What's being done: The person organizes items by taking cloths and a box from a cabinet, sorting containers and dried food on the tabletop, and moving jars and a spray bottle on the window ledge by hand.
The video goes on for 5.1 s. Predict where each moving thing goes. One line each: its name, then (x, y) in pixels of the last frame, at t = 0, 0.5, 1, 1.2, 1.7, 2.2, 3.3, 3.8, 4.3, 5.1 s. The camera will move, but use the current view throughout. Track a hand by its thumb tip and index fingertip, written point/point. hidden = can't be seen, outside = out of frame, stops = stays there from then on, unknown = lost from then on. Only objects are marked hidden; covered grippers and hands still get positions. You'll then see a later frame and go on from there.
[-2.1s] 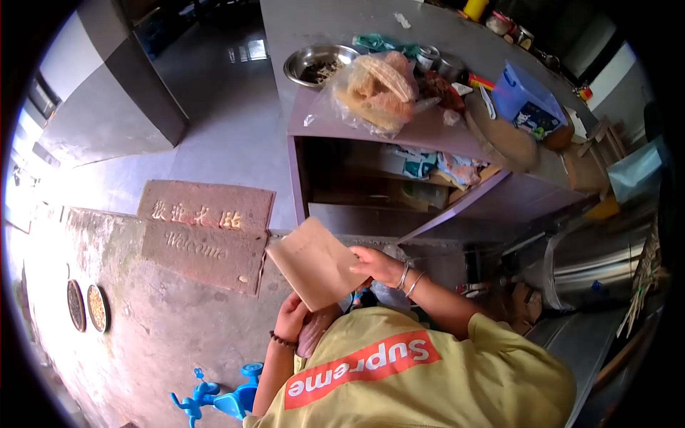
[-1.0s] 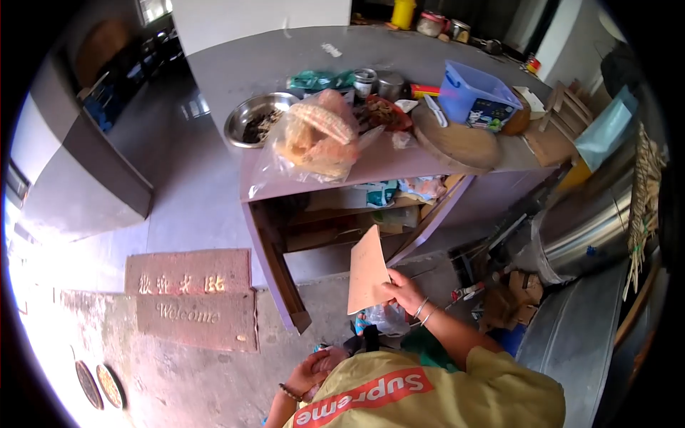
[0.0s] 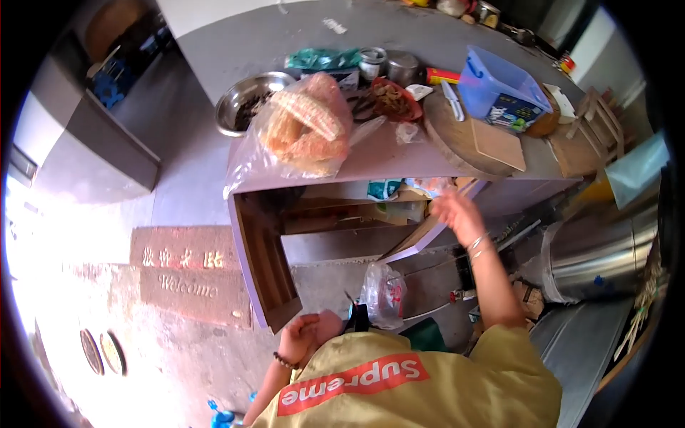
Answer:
pink ribbed cloth: (326, 326) (313, 297) (321, 279) (295, 298) (290, 321) (358, 293) (412, 288) (342, 321) (379, 316) (397, 320)
purple cabinet door: (264, 262) (264, 262) (264, 262) (264, 262) (264, 262) (264, 262) (241, 247) (229, 268) (225, 250) (260, 251)
purple wood-backed cabinet door: (424, 232) (424, 232) (424, 232) (424, 232) (424, 232) (424, 232) (444, 245) (440, 235) stops
left hand: (314, 330)/(317, 319) (280, 290)/(289, 281) (282, 318)/(291, 301) (273, 320)/(290, 302) (275, 319)/(298, 306) (322, 327)/(324, 312) (258, 298)/(248, 276) (256, 298)/(246, 284) (260, 301)/(248, 283) (285, 294)/(274, 284)
right hand: (450, 197)/(443, 193) (337, 297)/(330, 288) (337, 272)/(332, 258) (314, 302)/(306, 289) (308, 330)/(306, 296) (368, 293)/(363, 273) (417, 278)/(417, 273) (345, 313)/(340, 309) (378, 308)/(381, 303) (397, 315)/(402, 307)

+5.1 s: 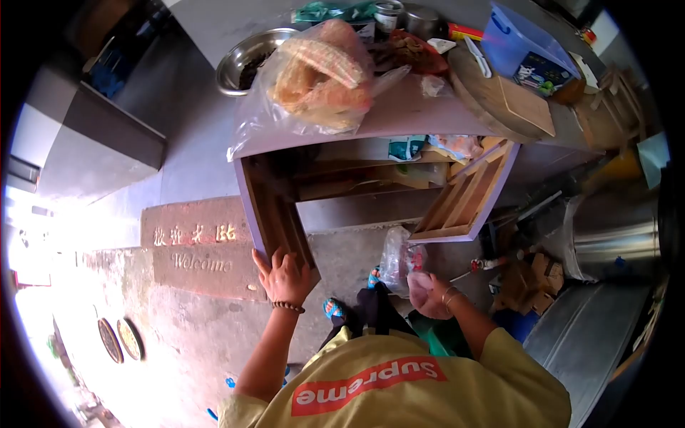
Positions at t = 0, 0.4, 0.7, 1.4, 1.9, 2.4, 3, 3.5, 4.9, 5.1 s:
pink ribbed cloth: (423, 292) (391, 287) (354, 255) (305, 189) (315, 192) (329, 181) (363, 326) (376, 263) (370, 69) (370, 69)
purple cabinet door: (273, 219) (239, 227) (224, 228) (220, 226) (217, 224) (212, 238) (186, 300) stops
gray chenille mop cloth: hidden hidden hidden hidden (291, 169) (260, 165) (296, 280) (270, 306) (314, 268) (292, 265)
left hand: (303, 268)/(290, 257) (278, 279)/(267, 267) (276, 278)/(264, 267) unknown
right hand: (423, 286)/(427, 278) (388, 278)/(395, 267) (368, 246)/(362, 243) (300, 186)/(297, 185) (318, 176)/(307, 174) (314, 154)/(300, 135) (303, 296)/(292, 291) (386, 252)/(365, 226) (341, 189)/(314, 181) (326, 247)/(306, 205)

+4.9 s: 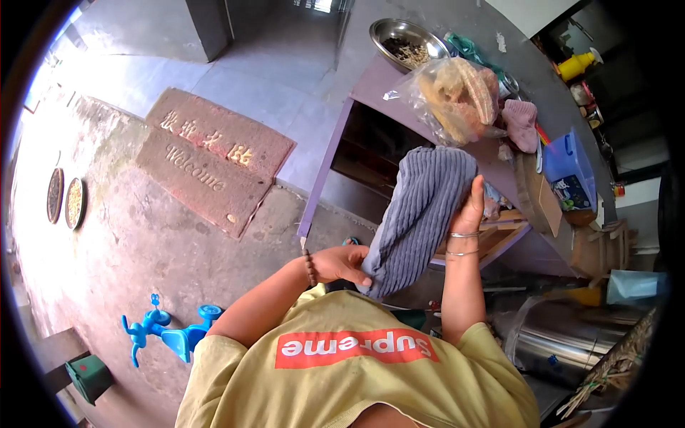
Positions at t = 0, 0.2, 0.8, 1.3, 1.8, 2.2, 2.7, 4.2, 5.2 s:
gray chenille mop cloth: (420, 219) (419, 206) (371, 236) (357, 237) (378, 224) (345, 225) (336, 221) (406, 211) (295, 217)
left hand: (368, 285)/(391, 261) (344, 221)/(378, 228) (342, 218)/(348, 197) (313, 230)/(349, 223) (354, 244)/(349, 207) (302, 203)/(298, 202) (314, 222)/(308, 219) (312, 267)/(313, 249) (237, 213)/(244, 208)
right hand: (482, 178)/(456, 161) (484, 203)/(454, 172) (401, 229)/(394, 215) (393, 224)/(388, 216) (411, 214)/(413, 207) (391, 247)/(394, 235) (367, 260)/(387, 227) (507, 170)/(501, 153) (374, 230)/(374, 205)

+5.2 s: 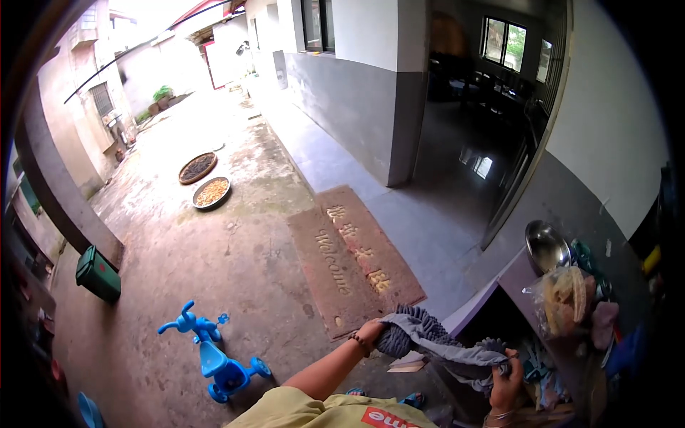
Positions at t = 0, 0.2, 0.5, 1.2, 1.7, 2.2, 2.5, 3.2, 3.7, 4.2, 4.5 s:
gray chenille mop cloth: (441, 345) (451, 345) (452, 356) (446, 357) (455, 378) (455, 382) (458, 380) (472, 365) (446, 396) (446, 379) (451, 379)
left hand: (390, 322)/(395, 322) (391, 319)/(404, 319) (402, 326)/(400, 333) (381, 332)/(390, 320) (380, 363)/(389, 357) (382, 387)/(387, 376) (383, 385)/(385, 367) (449, 351)/(472, 369) (441, 392)/(449, 393) (440, 382)/(444, 379) (447, 380)/(452, 377)
right hand: (494, 365)/(501, 351) (504, 355)/(510, 344) (493, 360)/(498, 349) (507, 370)/(514, 359) (520, 376)/(520, 371) (518, 375)/(519, 367) (521, 375)/(528, 359) (484, 402)/(484, 389) (494, 360)/(495, 354) (491, 332)/(496, 323) (506, 320)/(511, 311)

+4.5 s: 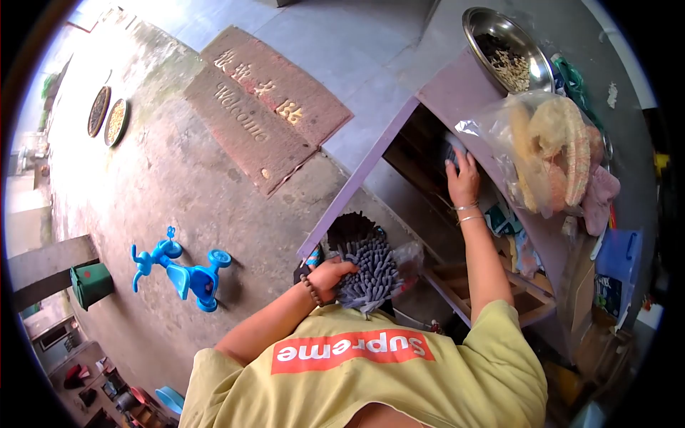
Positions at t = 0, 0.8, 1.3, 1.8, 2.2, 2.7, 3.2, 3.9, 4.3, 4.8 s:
gray chenille mop cloth: (364, 265) (343, 300) (312, 281) (307, 283) (337, 283) hidden hidden hidden hidden (295, 274)
gray chenille mop cloth: (455, 150) (407, 282) (353, 303) (345, 305) (380, 314) (359, 331) (376, 278) (365, 264) (344, 293) (322, 323)
gray chenille mop cloth: hidden hidden hidden hidden hidden hidden hidden (458, 181) (389, 245) (357, 279)
left hand: (356, 269)/(367, 260) (340, 302)/(353, 291) (336, 314)/(354, 316) (332, 330)/(350, 313) (334, 342)/(354, 345) (329, 355)/(337, 345) (342, 327)/(356, 308) (359, 295)/(364, 279) (343, 290)/(351, 285) (317, 300)/(329, 286)
right hand: (450, 162)/(457, 147) (448, 280)/(437, 264) (373, 336)/(388, 304) (369, 322)/(386, 296) (432, 251)/(440, 229) (376, 281)/(373, 259) (450, 187)/(449, 189) (462, 198)/(466, 179) (396, 282)/(405, 250) (370, 324)/(381, 295)

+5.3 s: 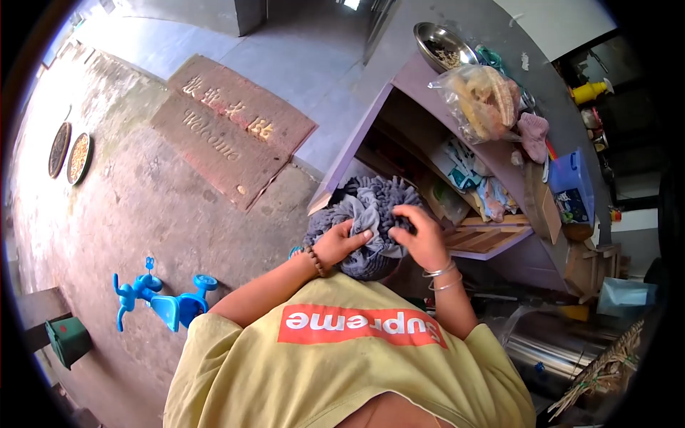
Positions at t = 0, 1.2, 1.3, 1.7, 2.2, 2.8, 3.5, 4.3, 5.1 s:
purple cabinet door: (349, 150) (349, 150) (349, 150) (349, 150) (349, 150) (349, 150) (349, 150) (353, 137) (326, 152)
gray chenille mop cloth: (321, 226) (304, 238) (307, 237) (319, 236) (334, 234) (344, 215) (371, 204) hidden hidden
gray chenille mop cloth: (365, 262) (352, 249) (354, 248) hidden hidden hidden hidden hidden hidden
gray chenille mop cloth: (379, 212) (417, 221) (416, 215) (358, 225) (388, 245) (383, 235) (397, 217) hidden hidden
left hand: (369, 236)/(375, 230) (354, 255)/(360, 238) (355, 254)/(359, 238) (333, 216)/(357, 221) (377, 288)/(398, 258) (372, 271)/(387, 244) (381, 250)/(388, 233) (370, 147)/(369, 122) (350, 164)/(338, 151)
right hand: (395, 230)/(400, 210) (434, 206)/(430, 190) (435, 205)/(428, 188) (368, 262)/(351, 255) (404, 218)/(400, 202) (419, 223)/(385, 230) (406, 214)/(394, 207) (428, 135)/(432, 132) (408, 142)/(414, 139)

